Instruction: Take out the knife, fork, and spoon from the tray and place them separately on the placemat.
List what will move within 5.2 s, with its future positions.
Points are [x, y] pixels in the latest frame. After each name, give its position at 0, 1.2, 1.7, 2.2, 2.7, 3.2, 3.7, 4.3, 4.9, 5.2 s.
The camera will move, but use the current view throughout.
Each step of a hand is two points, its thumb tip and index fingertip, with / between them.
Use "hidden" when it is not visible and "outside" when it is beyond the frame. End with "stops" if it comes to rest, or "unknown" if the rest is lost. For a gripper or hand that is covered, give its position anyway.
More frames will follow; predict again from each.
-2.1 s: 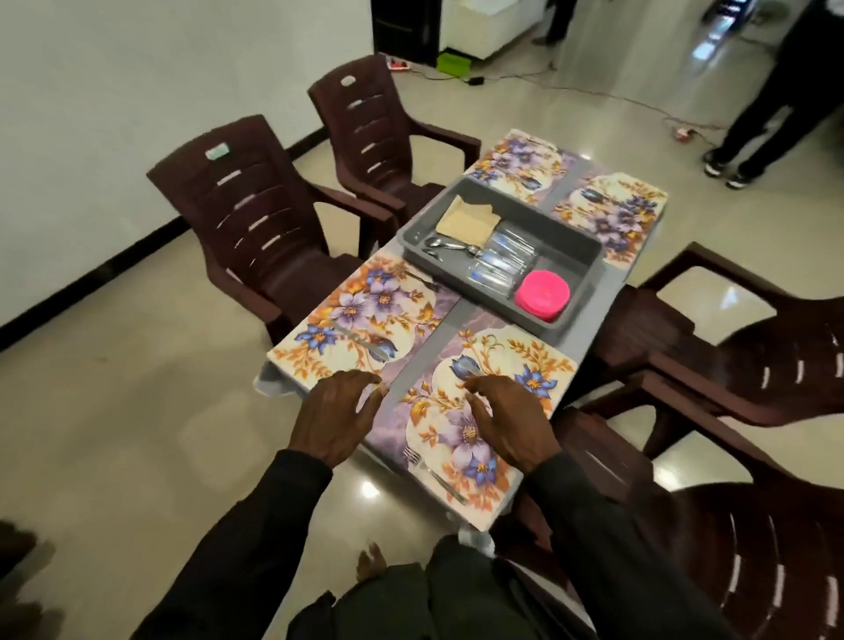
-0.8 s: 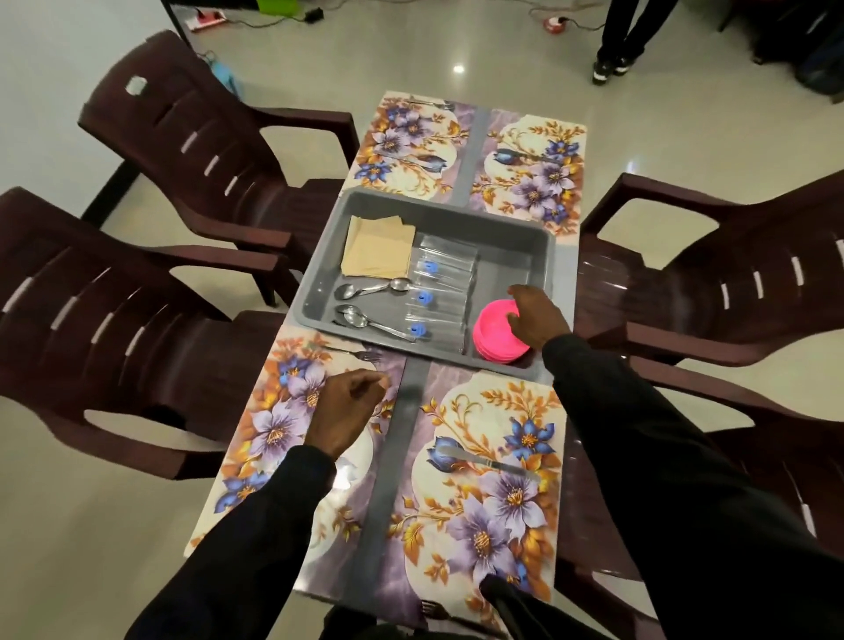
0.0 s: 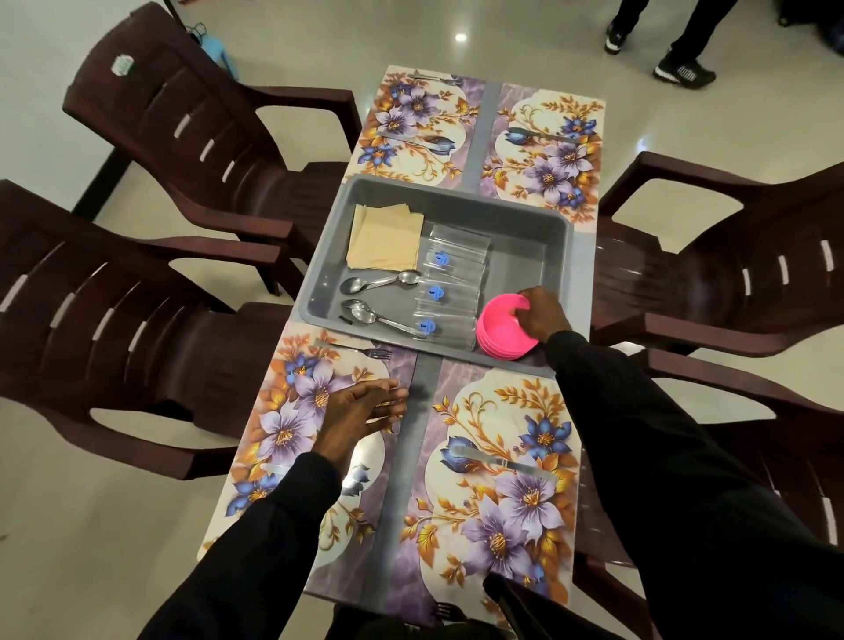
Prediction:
small steel spoon: [394, 280] [394, 280] [394, 280] [394, 280] [385, 297] [375, 314] [369, 317] [354, 278] [358, 346] [364, 359]
steel spoon: [368, 284] [368, 284] [368, 284] [368, 284] [366, 285] [371, 307] [365, 317] [343, 281] [338, 352] [340, 367]
steel spoon: [377, 318] [356, 308] [358, 283] [327, 302] [295, 344] [290, 358] [276, 384] [283, 390] [296, 372] [300, 373]
steel spoon: [374, 319] [357, 311] [359, 285] [328, 309] [296, 351] [292, 363] [278, 388] [284, 392] [298, 373] [302, 373]
left hand: [385, 384]/[398, 385] [293, 355]/[302, 351] [303, 326]/[314, 324] [327, 297]/[335, 296] [298, 327]/[312, 330] [294, 340]/[304, 344] [281, 368]/[293, 368] [283, 376]/[296, 366] [305, 356]/[321, 347] [293, 354]/[323, 347]
right hand: [514, 311]/[519, 303] [379, 309]/[379, 304] [374, 288]/[375, 299] [335, 304]/[336, 302] [385, 292]/[381, 281] [394, 296]/[388, 293] [384, 311]/[384, 308] [360, 278]/[366, 281] [370, 361]/[365, 339] [379, 377]/[363, 352]

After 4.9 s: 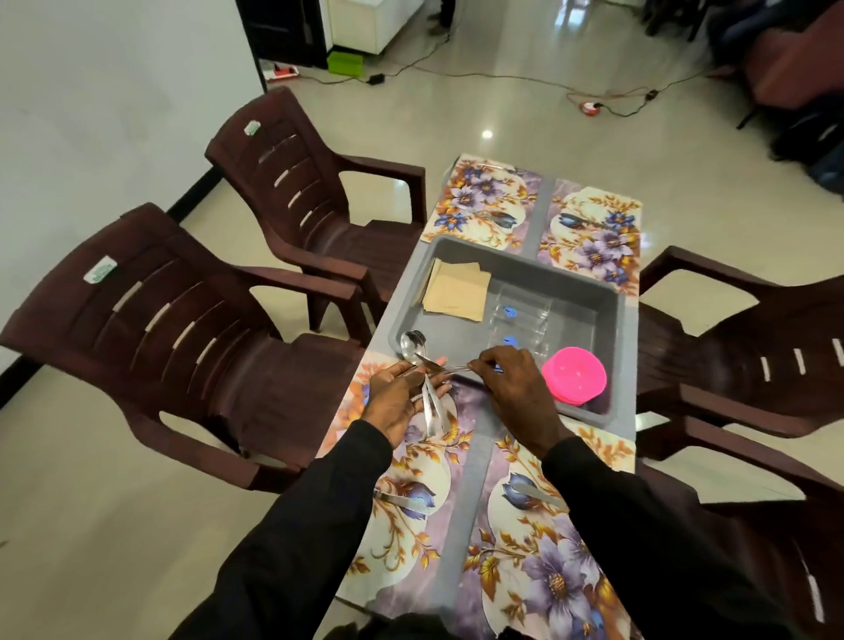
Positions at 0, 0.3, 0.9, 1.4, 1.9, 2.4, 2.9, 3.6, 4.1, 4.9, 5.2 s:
small steel spoon: [470, 369] [480, 380] [500, 410] [534, 436] [557, 493] [612, 503] [564, 488] [563, 489] [553, 485] [560, 493] [560, 493]
steel spoon: [446, 375] [452, 387] [458, 396] [462, 437] [537, 516] [529, 542] [509, 551] [498, 547] [499, 551] [516, 556] [501, 568]
steel spoon: [426, 383] [434, 382] [424, 393] [428, 418] [493, 485] [487, 526] [467, 540] [458, 540] [457, 543] [479, 556] [465, 569]
steel spoon: [422, 385] [430, 384] [420, 395] [425, 420] [490, 488] [484, 529] [464, 544] [457, 544] [455, 546] [477, 559] [462, 573]
left hand: [427, 373]/[438, 368] [423, 368]/[442, 367] [432, 388]/[438, 380] [443, 406]/[444, 405] [508, 472]/[511, 475] [500, 512]/[496, 506] [477, 525]/[474, 517] [466, 523]/[465, 517] [465, 525]/[464, 517] [489, 538]/[489, 529] [477, 553]/[472, 542]
right hand: [477, 384]/[477, 365] [488, 398]/[481, 373] [496, 417]/[490, 400] [547, 454]/[542, 442] [562, 505]/[560, 485] [637, 522]/[626, 522] [588, 497]/[575, 499] [589, 498]/[578, 497] [578, 492]/[568, 490] [522, 560]/[515, 553] [507, 566]/[497, 562]

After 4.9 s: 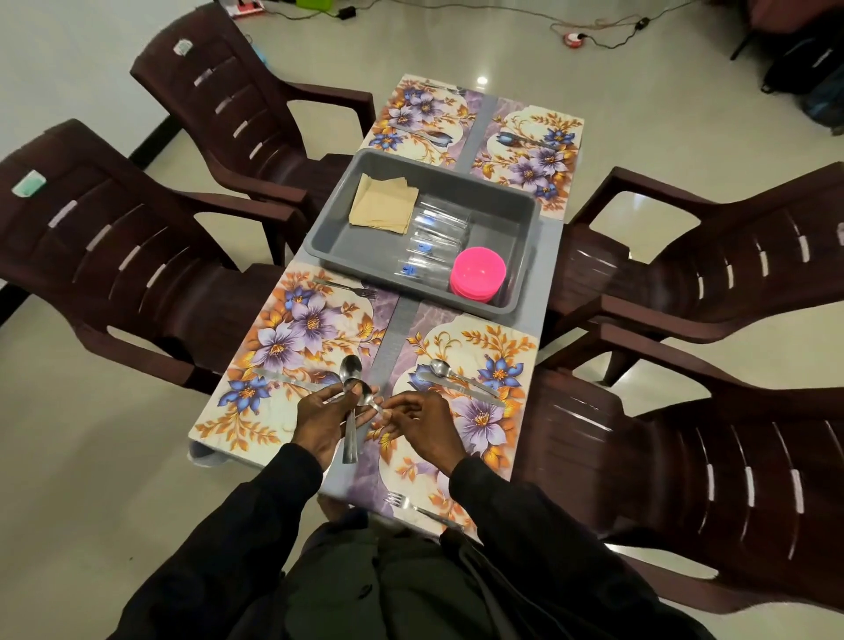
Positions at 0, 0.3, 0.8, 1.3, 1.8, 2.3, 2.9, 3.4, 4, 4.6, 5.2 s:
steel spoon: [378, 405] [365, 415] [311, 395] [305, 386] [310, 384] [301, 390] [291, 410] [307, 401] [297, 392] [261, 387] [261, 387]
steel spoon: [351, 409] [336, 419] [257, 416] [150, 421] [145, 394] [157, 343] [147, 291] [155, 276] [124, 278] [56, 300] outside
steel spoon: [348, 412] [333, 422] [256, 419] [147, 424] [140, 397] [153, 342] [144, 289] [152, 273] [120, 276] [50, 301] outside
left hand: [359, 394]/[364, 391] [346, 405]/[347, 399] [260, 403]/[273, 399] [153, 408]/[167, 404] [148, 381]/[164, 376] [158, 335]/[176, 333] [149, 283]/[167, 285] [155, 268]/[174, 271] [124, 271]/[143, 270] [50, 290]/[77, 289] outside
right hand: [388, 412]/[384, 407] [376, 418]/[368, 415] [319, 404]/[317, 399] [319, 397]/[310, 396] [325, 398]/[315, 400] [297, 406]/[289, 410] [280, 402]/[293, 417] [296, 393]/[302, 416] [286, 387]/[300, 413] [75, 315]/[84, 319] outside

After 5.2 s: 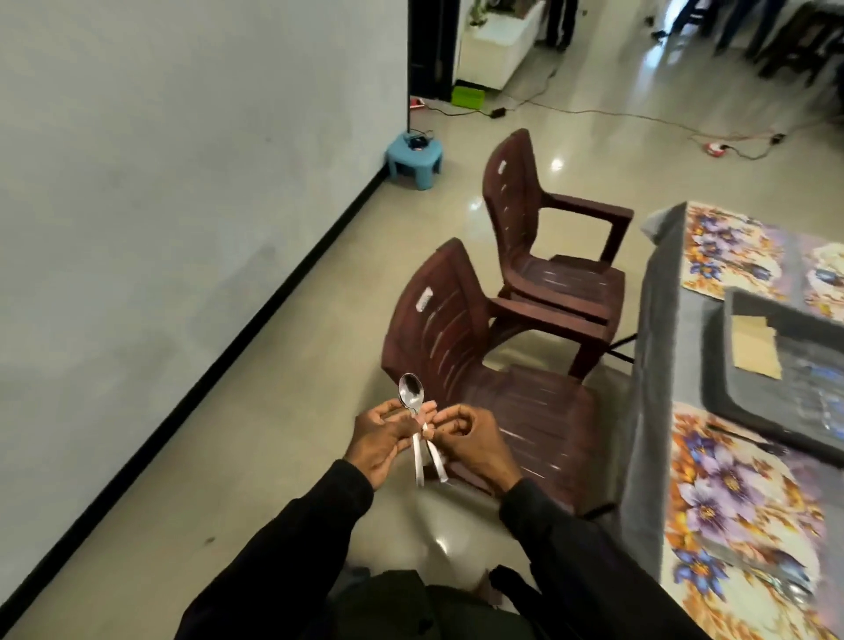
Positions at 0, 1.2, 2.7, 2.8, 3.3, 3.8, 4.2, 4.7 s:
steel spoon: [423, 425] [307, 223] [439, 94] [451, 85] [515, 76] [583, 72] [633, 90] [689, 121]
steel spoon: [415, 429] [275, 230] [414, 85] [427, 78] [495, 66] [567, 63] [626, 79] [689, 105]
left hand: [425, 421]/[421, 405] [280, 210]/[287, 221] [418, 78]/[425, 83] [431, 71]/[438, 76] [501, 59]/[505, 68] [573, 57]/[578, 66] [633, 74]/[638, 83] [696, 101]/[701, 111]
right hand: [427, 434]/[434, 429] [305, 222]/[304, 229] [436, 89]/[438, 91] [449, 79]/[450, 82] [513, 71]/[515, 73] [582, 67]/[585, 70] [633, 87]/[636, 87] [691, 116]/[689, 121]

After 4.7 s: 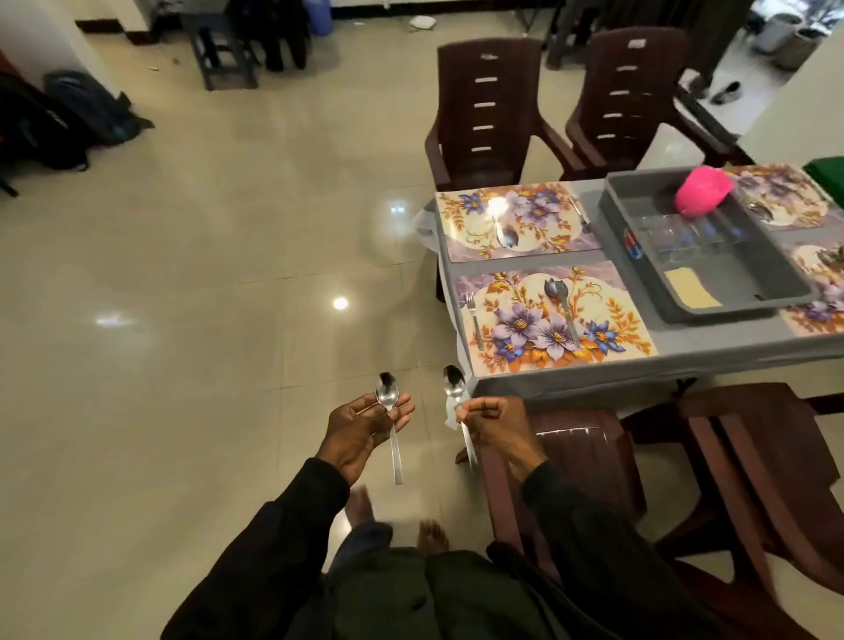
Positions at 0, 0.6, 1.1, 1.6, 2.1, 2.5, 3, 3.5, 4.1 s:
steel spoon: [462, 414] [487, 322] [567, 308] [574, 300] [573, 295] [571, 302] stops
steel spoon: [393, 426] [410, 293] [441, 243] [444, 239] [446, 230] [440, 210] [382, 148] [383, 131] [429, 96]
left hand: [396, 417]/[397, 400] [415, 285]/[422, 279] [447, 238]/[452, 236] [449, 232]/[453, 232] [452, 221]/[455, 223] [446, 198]/[451, 204] [375, 118]/[391, 142] [371, 106]/[382, 127] [424, 77]/[431, 95]
right hand: [456, 414]/[459, 415] [481, 325]/[484, 316] [565, 313]/[566, 311] [573, 301]/[573, 303] [578, 296]/[576, 299] [503, 237]/[504, 235] [379, 152]/[380, 169] [386, 138]/[386, 142] [429, 104]/[429, 109]

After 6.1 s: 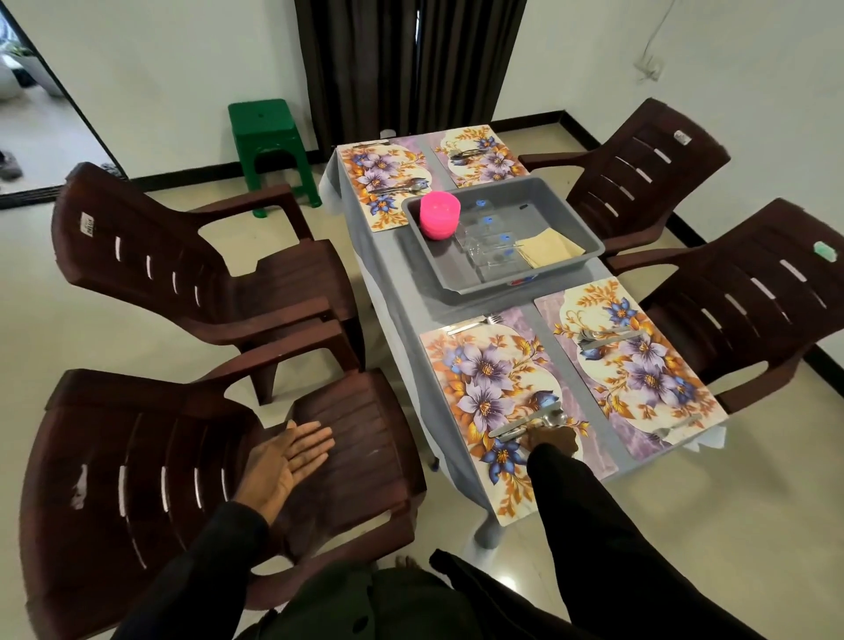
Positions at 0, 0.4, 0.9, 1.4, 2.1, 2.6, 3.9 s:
left hand: [295, 424]/[318, 427] [313, 441]/[333, 441] [223, 510]/[253, 495] outside outside outside outside
right hand: [523, 429]/[535, 434] [512, 445]/[508, 454] [405, 458]/[398, 466] [73, 584]/[67, 593] outside outside outside

